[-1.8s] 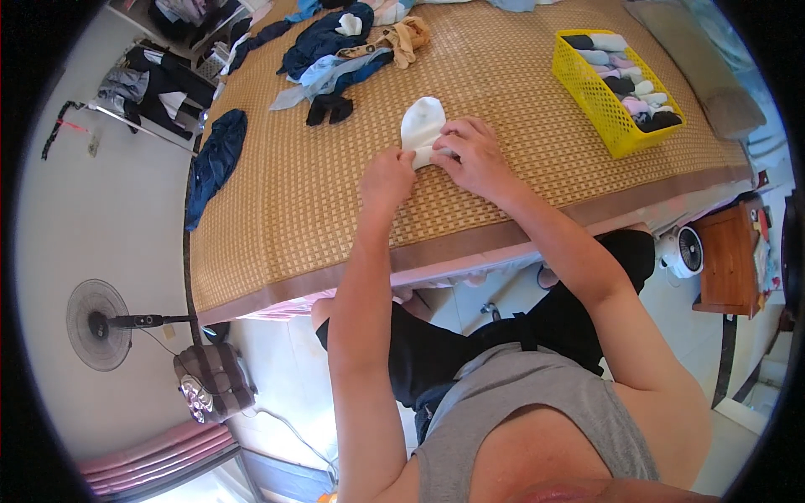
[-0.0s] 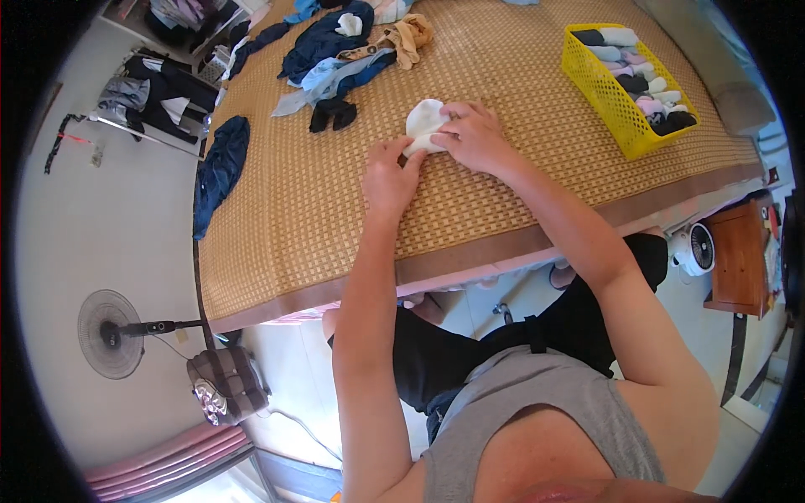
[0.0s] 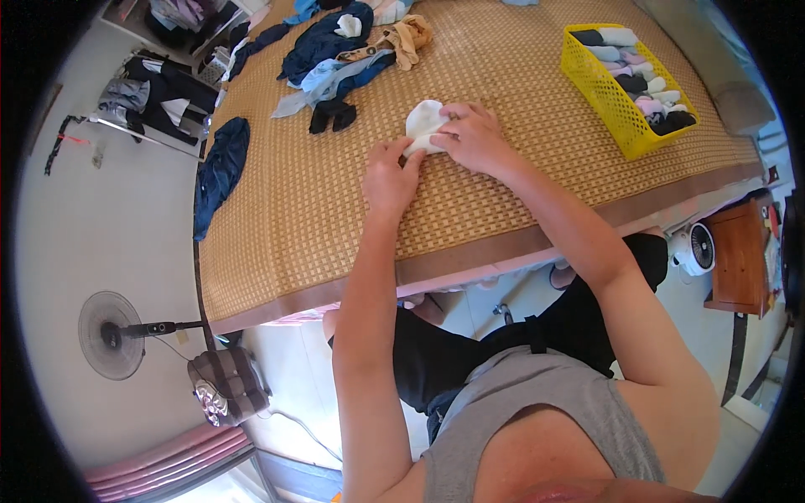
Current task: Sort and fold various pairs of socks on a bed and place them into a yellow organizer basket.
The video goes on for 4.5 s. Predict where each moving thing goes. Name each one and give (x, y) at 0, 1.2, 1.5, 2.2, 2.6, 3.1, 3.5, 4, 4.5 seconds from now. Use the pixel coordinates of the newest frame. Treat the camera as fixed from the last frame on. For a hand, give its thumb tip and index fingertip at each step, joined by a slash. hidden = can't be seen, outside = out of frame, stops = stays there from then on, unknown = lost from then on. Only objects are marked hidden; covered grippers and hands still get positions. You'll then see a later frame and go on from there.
left hand: (422, 151)/(407, 140) (423, 134)/(413, 123) (423, 124)/(415, 121) (423, 118)/(419, 115) (423, 117)/(418, 111) (426, 128)/(427, 112) (410, 122)/(415, 113) (417, 134)/(414, 110) (424, 125)/(422, 110)
right hand: (435, 142)/(441, 136) (436, 129)/(438, 120) (438, 126)/(443, 118) (431, 121)/(438, 105) (432, 123)/(436, 105) (437, 119)/(441, 116) (427, 133)/(427, 120) (423, 126)/(423, 115) (436, 119)/(432, 108)

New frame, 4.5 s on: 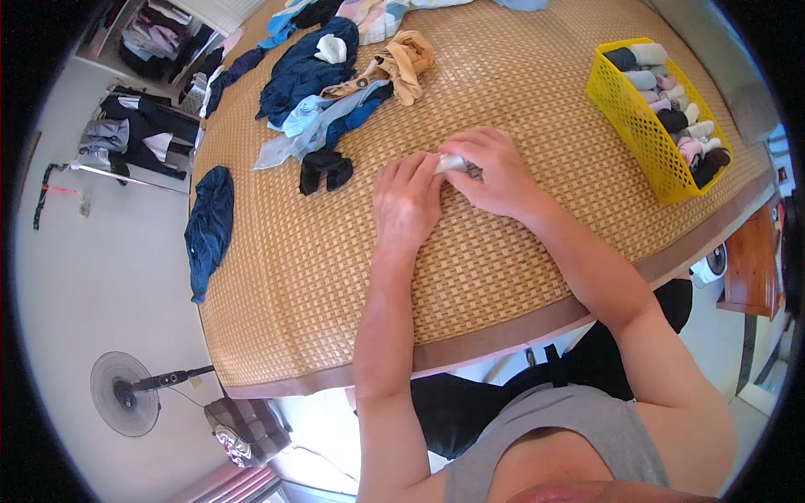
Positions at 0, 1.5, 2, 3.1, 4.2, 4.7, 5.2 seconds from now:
white pair of socks: (448, 165) (660, 66) stops
black pair of socks: (326, 170) (326, 170) (326, 170) (326, 170) (464, 177) (464, 170) (428, 197)
left hand: (438, 174)/(436, 157) (654, 69)/(635, 53) (648, 63)/(633, 47) (452, 118)/(442, 113) (459, 222)/(453, 218) (461, 207)/(448, 192) (404, 167)/(396, 165)
right hand: (453, 167)/(446, 152) (443, 147)/(439, 123) (437, 146)/(433, 122) (455, 146)/(449, 146) (456, 148)/(458, 129) (473, 114)/(461, 123) (438, 198)/(428, 161)

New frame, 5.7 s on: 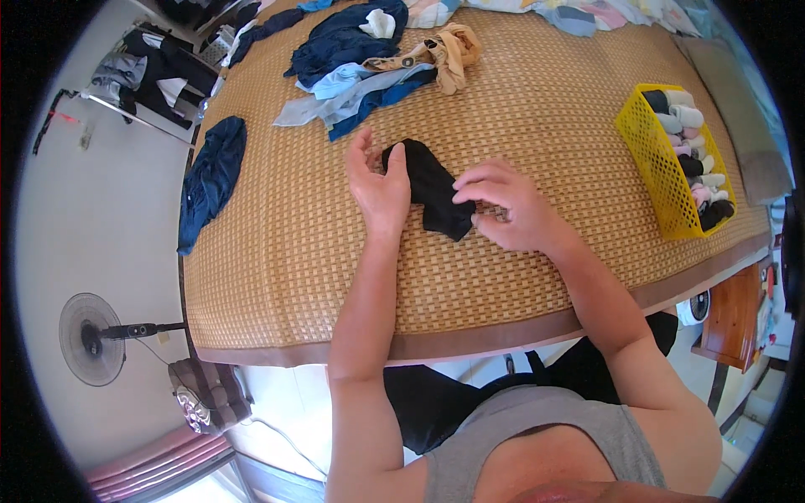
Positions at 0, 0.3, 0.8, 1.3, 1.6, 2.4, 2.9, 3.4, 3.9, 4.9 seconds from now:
black pair of socks: (430, 186) (438, 192) (443, 181) (442, 162) (446, 160) (441, 161) (439, 162) (437, 160) (433, 156) (431, 151)
left hand: (396, 142)/(368, 128) (416, 155)/(412, 148) (431, 168)/(436, 159) (461, 206)/(460, 189) (443, 190)/(455, 176) (466, 203)/(455, 197) (460, 199)/(455, 191) (459, 199)/(456, 190) (454, 185)/(448, 177) (452, 185)/(448, 178)
right hand: (479, 218)/(462, 202) (482, 223)/(466, 220) (485, 206)/(468, 201) (482, 204)/(477, 190) (489, 203)/(481, 191) (482, 199)/(480, 184) (483, 199)/(483, 189) (479, 196)/(477, 185) (471, 181)/(481, 173) (465, 177)/(464, 171)

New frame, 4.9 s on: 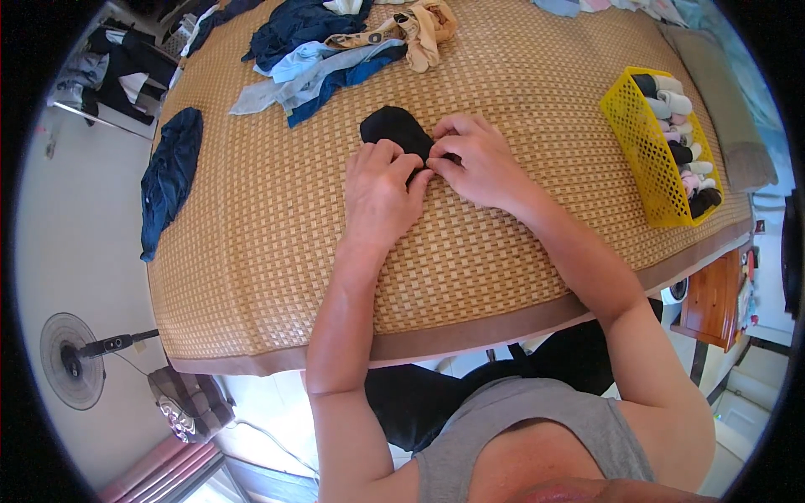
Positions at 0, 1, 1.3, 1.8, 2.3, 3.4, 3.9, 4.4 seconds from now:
black pair of socks: (399, 135) (400, 134) (398, 138) (412, 133) (414, 130) (415, 128) (413, 134) (419, 136)
left hand: (423, 170)/(419, 163) (410, 171)/(409, 161) (406, 169)/(405, 166) (420, 172)/(419, 158) (416, 163)/(413, 151) (413, 152)/(409, 138) (414, 157)/(409, 146) (416, 157)/(410, 146)

